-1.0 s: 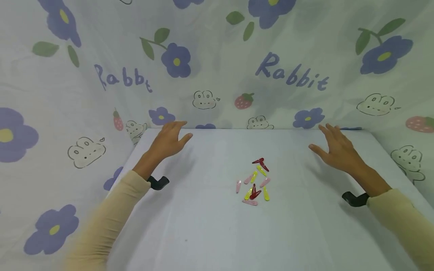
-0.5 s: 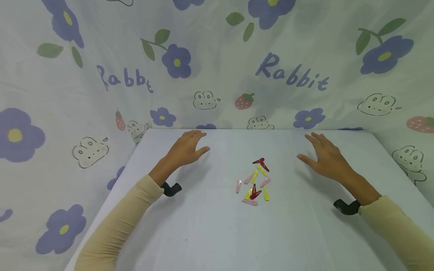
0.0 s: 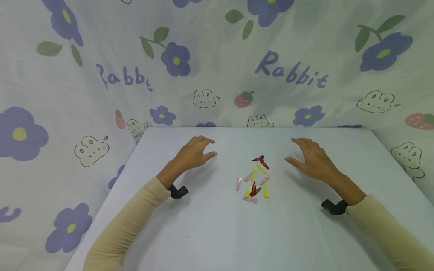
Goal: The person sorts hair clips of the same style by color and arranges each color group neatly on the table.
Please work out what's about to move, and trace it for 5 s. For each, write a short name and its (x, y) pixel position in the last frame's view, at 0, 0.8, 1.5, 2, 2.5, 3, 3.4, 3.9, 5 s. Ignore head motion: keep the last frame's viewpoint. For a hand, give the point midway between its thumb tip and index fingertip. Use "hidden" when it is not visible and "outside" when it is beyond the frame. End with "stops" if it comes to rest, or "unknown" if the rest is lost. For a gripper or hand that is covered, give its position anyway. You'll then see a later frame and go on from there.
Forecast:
pink hair clip: (238, 184) (238, 184) (238, 184) (237, 185) (237, 182) (235, 178) (228, 178) (216, 171) (205, 158)
pink hair clip: (248, 178) (248, 178) (248, 178) (246, 178) (244, 176) (243, 166) (241, 164) (233, 164) (212, 157)
left hand: (210, 150) (222, 164) (234, 179) (236, 184) (235, 182) (233, 179) (228, 175) (216, 168) (203, 154)
right hand: (288, 151) (261, 161) (245, 178) (243, 181) (243, 181) (239, 167) (238, 163) (228, 158) (208, 153)

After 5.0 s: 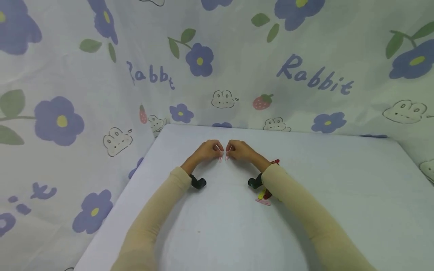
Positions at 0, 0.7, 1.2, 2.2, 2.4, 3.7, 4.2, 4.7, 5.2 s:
right hand: (223, 153) (222, 154) (221, 158) (219, 157) (220, 157) (255, 155) (280, 177) (279, 181) (279, 184)

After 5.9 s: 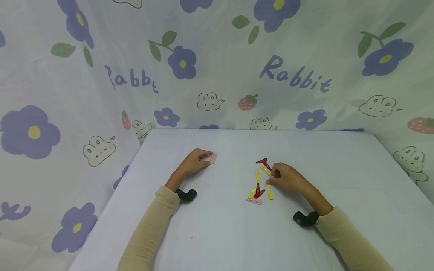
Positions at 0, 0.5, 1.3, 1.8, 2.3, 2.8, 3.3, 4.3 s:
pink hair clip: (269, 181) (269, 179) (273, 169) (270, 165) (267, 162) (257, 157) (242, 153) (221, 148)
right hand: (268, 182) (268, 178) (269, 166) (267, 164) (262, 162) (252, 158) (237, 152) (214, 147)

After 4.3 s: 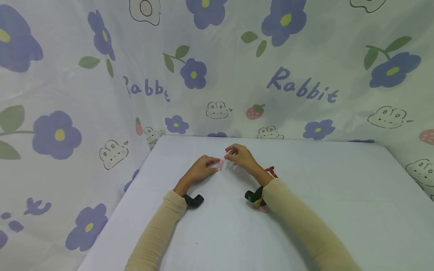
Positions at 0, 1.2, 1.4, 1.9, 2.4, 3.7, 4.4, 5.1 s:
pink hair clip: (229, 155) (225, 163) stops
right hand: (222, 154) (220, 164) (220, 165) (220, 165) (219, 166) (219, 165) (219, 164) (227, 159)

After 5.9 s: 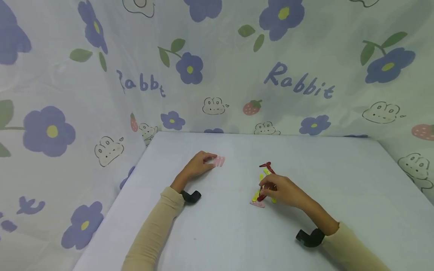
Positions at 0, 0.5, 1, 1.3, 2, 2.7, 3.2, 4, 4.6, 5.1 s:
pink hair clip: (257, 204) (257, 205) (258, 205) (258, 206) (257, 204) (265, 177) (254, 163) (240, 158) (232, 155) (227, 156)
right hand: (258, 192) (260, 209) (260, 209) (259, 209) (260, 209) (261, 176) (247, 162) (234, 159) (225, 156) (221, 156)

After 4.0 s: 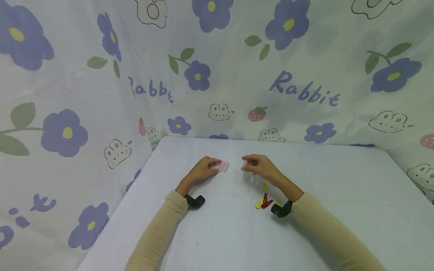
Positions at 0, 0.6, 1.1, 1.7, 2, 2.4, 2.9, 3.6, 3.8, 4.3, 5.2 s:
pink hair clip: (245, 163) (237, 161) (232, 162) (230, 165) stops
right hand: (239, 165) (230, 162) (225, 161) (225, 165) (225, 168) (225, 168) (225, 168) (225, 168) (225, 168) (225, 168) (225, 163)

